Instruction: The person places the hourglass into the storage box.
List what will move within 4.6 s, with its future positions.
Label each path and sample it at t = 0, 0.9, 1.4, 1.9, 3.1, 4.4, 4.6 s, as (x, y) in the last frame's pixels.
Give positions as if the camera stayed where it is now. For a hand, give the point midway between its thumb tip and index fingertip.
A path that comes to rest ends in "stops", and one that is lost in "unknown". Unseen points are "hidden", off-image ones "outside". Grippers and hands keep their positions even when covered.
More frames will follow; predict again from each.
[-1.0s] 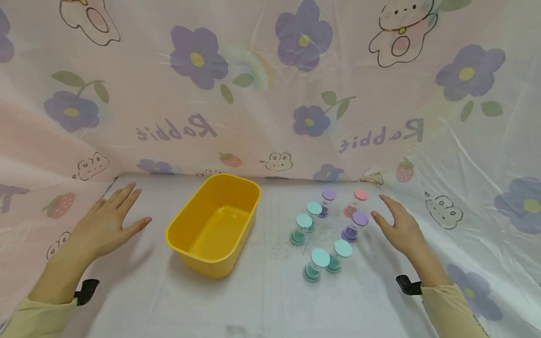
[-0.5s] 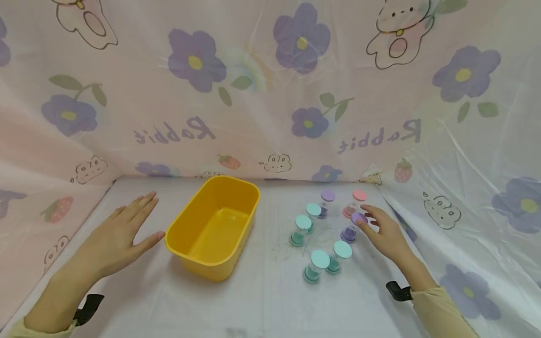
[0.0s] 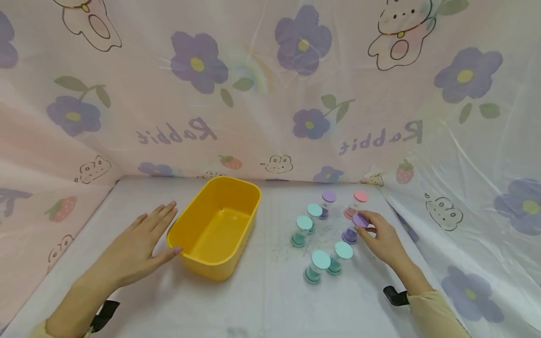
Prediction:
purple hourglass: (355, 229) (355, 229) (356, 227) (354, 213) (291, 185) (226, 197) (221, 199)
right hand: (361, 222) (361, 222) (364, 221) (364, 207) (296, 176) (224, 190) (220, 194)

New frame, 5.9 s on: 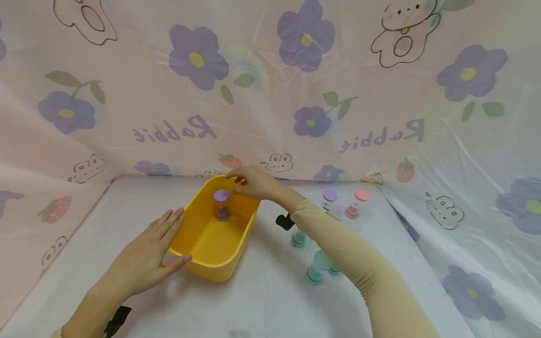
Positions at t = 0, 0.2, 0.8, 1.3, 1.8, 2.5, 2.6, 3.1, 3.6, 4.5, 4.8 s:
teal hourglass: (335, 270) (335, 270) (335, 270) (335, 270) (348, 259) (348, 259) (349, 255) (338, 231) (305, 215) (239, 202) (226, 208)
right hand: (230, 185) (249, 175) (326, 194) (347, 232) (346, 251) (348, 250) (349, 248) (341, 225) (307, 208) (238, 195) (224, 202)

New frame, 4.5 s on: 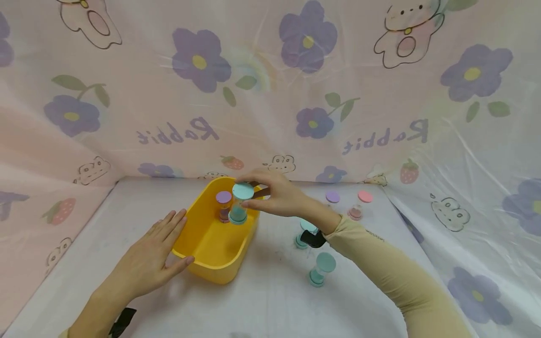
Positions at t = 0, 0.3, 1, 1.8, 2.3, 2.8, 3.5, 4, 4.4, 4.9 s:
teal hourglass: (240, 204) (228, 209) (217, 213) (215, 217) stops
right hand: (240, 196) (226, 204) (214, 208) (211, 213) (212, 213) (235, 195) (303, 208) (321, 237) (322, 259) (323, 267)

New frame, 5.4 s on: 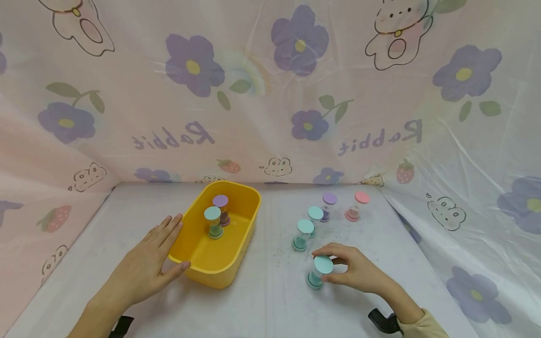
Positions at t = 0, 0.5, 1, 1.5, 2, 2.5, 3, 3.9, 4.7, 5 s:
teal hourglass: (319, 272) (309, 265) (295, 250) (276, 228) (249, 217) (224, 220) (212, 223) (204, 226) (203, 233) (202, 235)
right hand: (320, 269) (311, 260) (297, 244) (279, 220) (250, 209) (221, 213) (207, 217) (197, 222) (196, 230) (197, 231)

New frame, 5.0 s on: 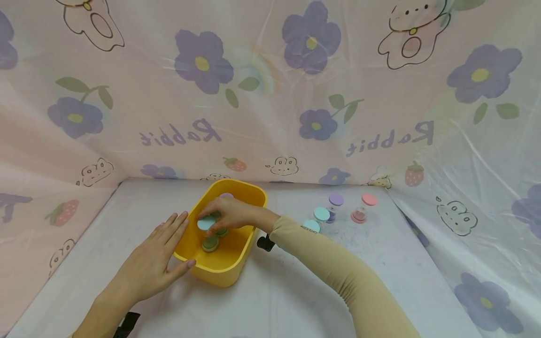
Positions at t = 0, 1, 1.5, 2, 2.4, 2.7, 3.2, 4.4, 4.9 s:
purple hourglass: (333, 207) (333, 207) (333, 207) (333, 207) (333, 207) (333, 207) (332, 208) (334, 207) (335, 195)
right hand: (202, 229) (206, 226) (232, 211) (280, 203) (325, 196) (344, 195) (342, 197) (340, 197) (342, 186)

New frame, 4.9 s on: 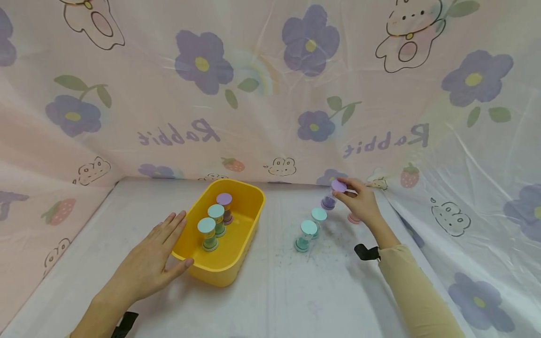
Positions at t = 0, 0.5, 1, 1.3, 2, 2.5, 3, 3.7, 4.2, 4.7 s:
purple hourglass: (333, 195) (322, 190) (302, 192) (284, 197) (242, 207) (217, 228) (204, 243) (198, 248) stops
right hand: (339, 186) (328, 181) (306, 184) (286, 188) (242, 198) (212, 222) (201, 240) (195, 246) stops

